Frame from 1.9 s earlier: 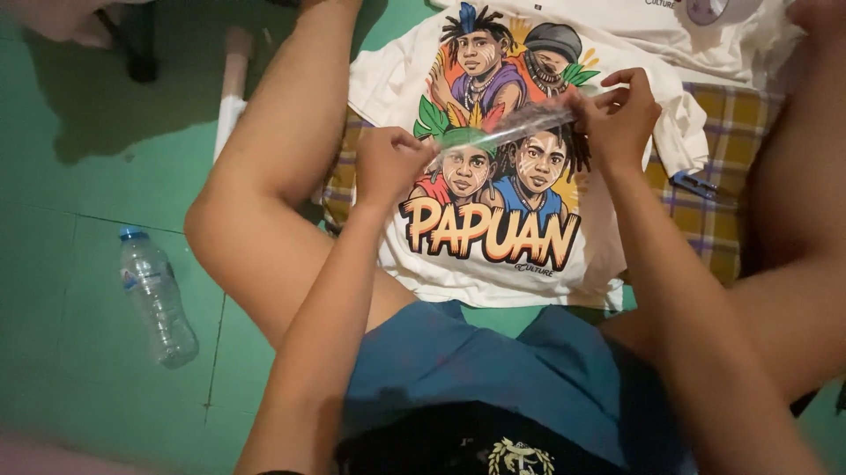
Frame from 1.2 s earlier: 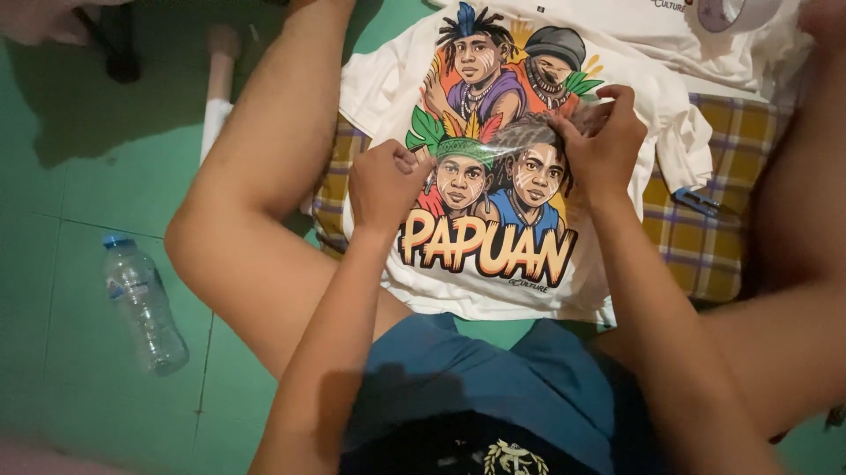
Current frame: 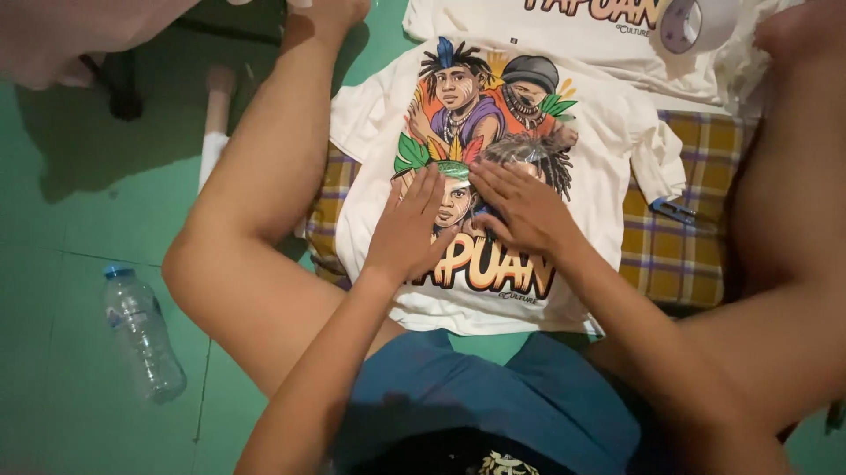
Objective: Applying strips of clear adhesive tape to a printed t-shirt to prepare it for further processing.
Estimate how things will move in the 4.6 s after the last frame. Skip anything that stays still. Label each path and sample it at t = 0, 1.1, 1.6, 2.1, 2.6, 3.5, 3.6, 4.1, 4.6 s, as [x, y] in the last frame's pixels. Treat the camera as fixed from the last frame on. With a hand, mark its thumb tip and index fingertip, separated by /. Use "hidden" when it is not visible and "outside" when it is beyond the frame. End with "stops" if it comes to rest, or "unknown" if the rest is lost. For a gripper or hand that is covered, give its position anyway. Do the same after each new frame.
small blue lighter-like tool: [674, 211] hidden [697, 200] [680, 179] [679, 148] [591, 143] [599, 139] [583, 140] [569, 145]
left hand: [459, 227]/[445, 176] [484, 274]/[491, 262] [506, 305]/[497, 318] [493, 249]/[504, 252] [483, 210]/[485, 156] [479, 205]/[481, 158] [478, 204]/[481, 157] unknown
right hand: [474, 221]/[470, 175] [673, 178]/[681, 164] [702, 229]/[709, 223] [674, 181]/[665, 186] [668, 155]/[648, 171] [586, 158]/[594, 157] [595, 152]/[602, 152] [575, 151]/[585, 153] [558, 155]/[568, 160]

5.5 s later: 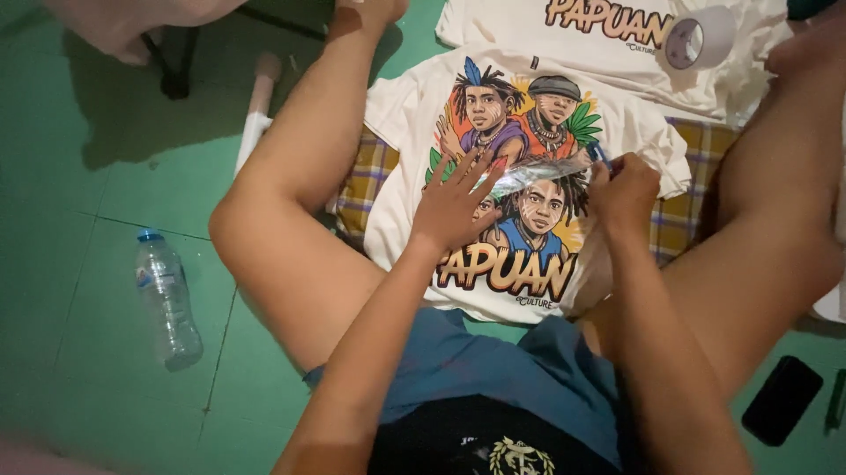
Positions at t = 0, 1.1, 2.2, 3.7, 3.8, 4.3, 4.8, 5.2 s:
small blue lighter-like tool: [600, 158] [594, 177] [527, 188] [526, 194] [561, 181] [567, 173] [572, 173] [521, 188]
right hand: [591, 169]/[599, 174] [588, 189]/[598, 192] [536, 195]/[546, 200] [533, 205]/[541, 206] [557, 195]/[564, 199] [564, 187]/[571, 190] [561, 185]/[571, 188] [521, 197]/[530, 200]

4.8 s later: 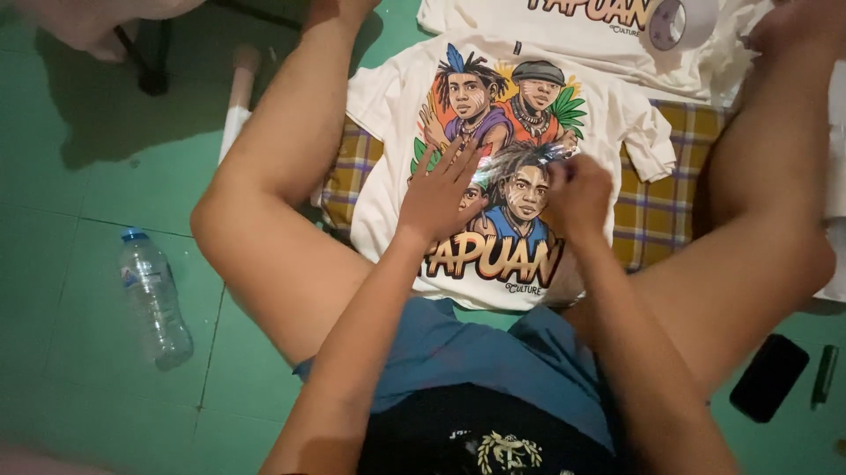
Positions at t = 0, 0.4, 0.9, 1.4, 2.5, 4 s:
small blue lighter-like tool: [556, 160] [506, 176] [487, 187] [498, 177] [516, 174] [548, 155]
right hand: [547, 172]/[556, 175] [507, 185]/[515, 188] [495, 194]/[505, 193] [503, 183]/[510, 186] [519, 185]/[527, 188] [549, 166]/[562, 168]

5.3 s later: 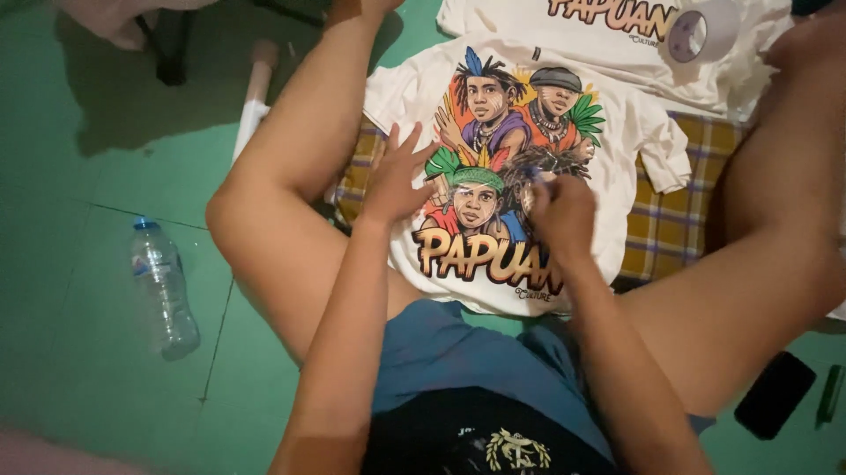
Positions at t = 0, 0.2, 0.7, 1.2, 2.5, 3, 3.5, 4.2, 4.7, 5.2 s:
small blue lighter-like tool: [537, 181] [523, 186] [517, 189] [468, 199] [447, 200] [430, 203] [428, 196] [487, 183] [531, 173] [491, 185]
left hand: [435, 191]/[438, 147] [436, 188]/[439, 148] [443, 195]/[444, 184] [443, 196]/[431, 160] [420, 209]/[415, 195] [422, 207]/[413, 190] [423, 204]/[409, 186] [423, 206]/[411, 193] [420, 206]/[420, 200] [472, 226]/[464, 171]
right hand: [530, 192]/[540, 197] [518, 195]/[526, 198] [507, 201]/[519, 205] [465, 211]/[479, 212] [450, 210]/[463, 215] [435, 212]/[444, 211] [434, 209]/[445, 208] [481, 199]/[492, 203] [523, 183]/[534, 189] [485, 197]/[498, 203]

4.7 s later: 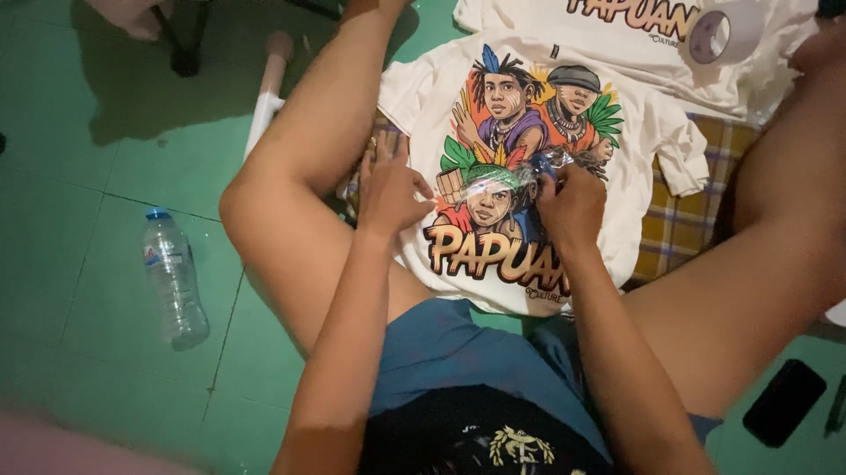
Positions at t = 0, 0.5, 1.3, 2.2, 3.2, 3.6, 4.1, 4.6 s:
small blue lighter-like tool: [546, 170] [505, 182] [567, 168] [579, 168] [485, 192] [544, 168] [459, 199] [436, 200]
left hand: [433, 202]/[432, 195] [485, 223]/[478, 167] [492, 219]/[487, 174] [512, 207]/[501, 172] [434, 181]/[437, 176] [441, 195]/[437, 173] [443, 207]/[436, 177] [421, 190]/[424, 181]
right hand: [538, 181]/[548, 187] [498, 194]/[511, 200] [556, 188]/[567, 192] [568, 181]/[578, 184] [486, 205]/[501, 207] [535, 178]/[550, 182] [468, 213]/[472, 207] [444, 221]/[444, 205]

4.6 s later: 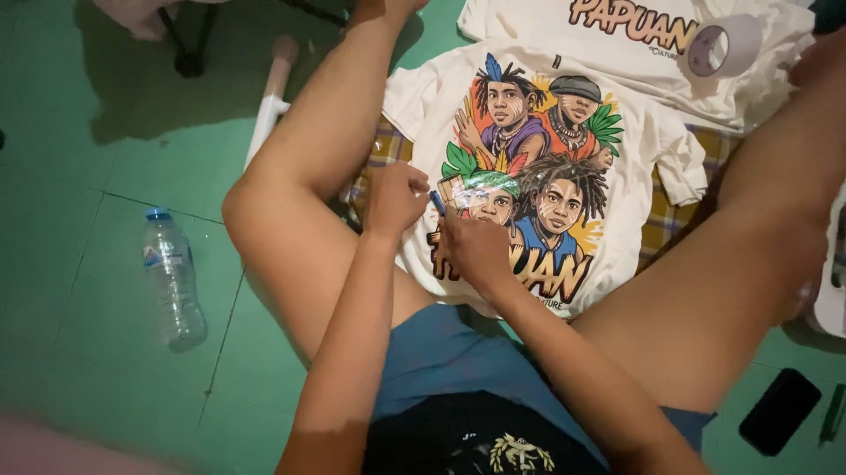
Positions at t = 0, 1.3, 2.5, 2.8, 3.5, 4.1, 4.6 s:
small blue lighter-like tool: [439, 206] [516, 189] [580, 174] [501, 201] [577, 185] [601, 192] [612, 183]
left hand: [424, 196]/[427, 187] [444, 202]/[441, 189] [445, 203]/[443, 187] [444, 205]/[441, 187] [445, 203]/[445, 197] [443, 203]/[455, 208] [444, 203]/[455, 205]
right hand: [446, 227]/[446, 211] [517, 212]/[518, 204] [570, 189]/[576, 199] [510, 218]/[517, 213] [578, 205]/[578, 204] [599, 205]/[602, 209] [605, 201]/[606, 205]

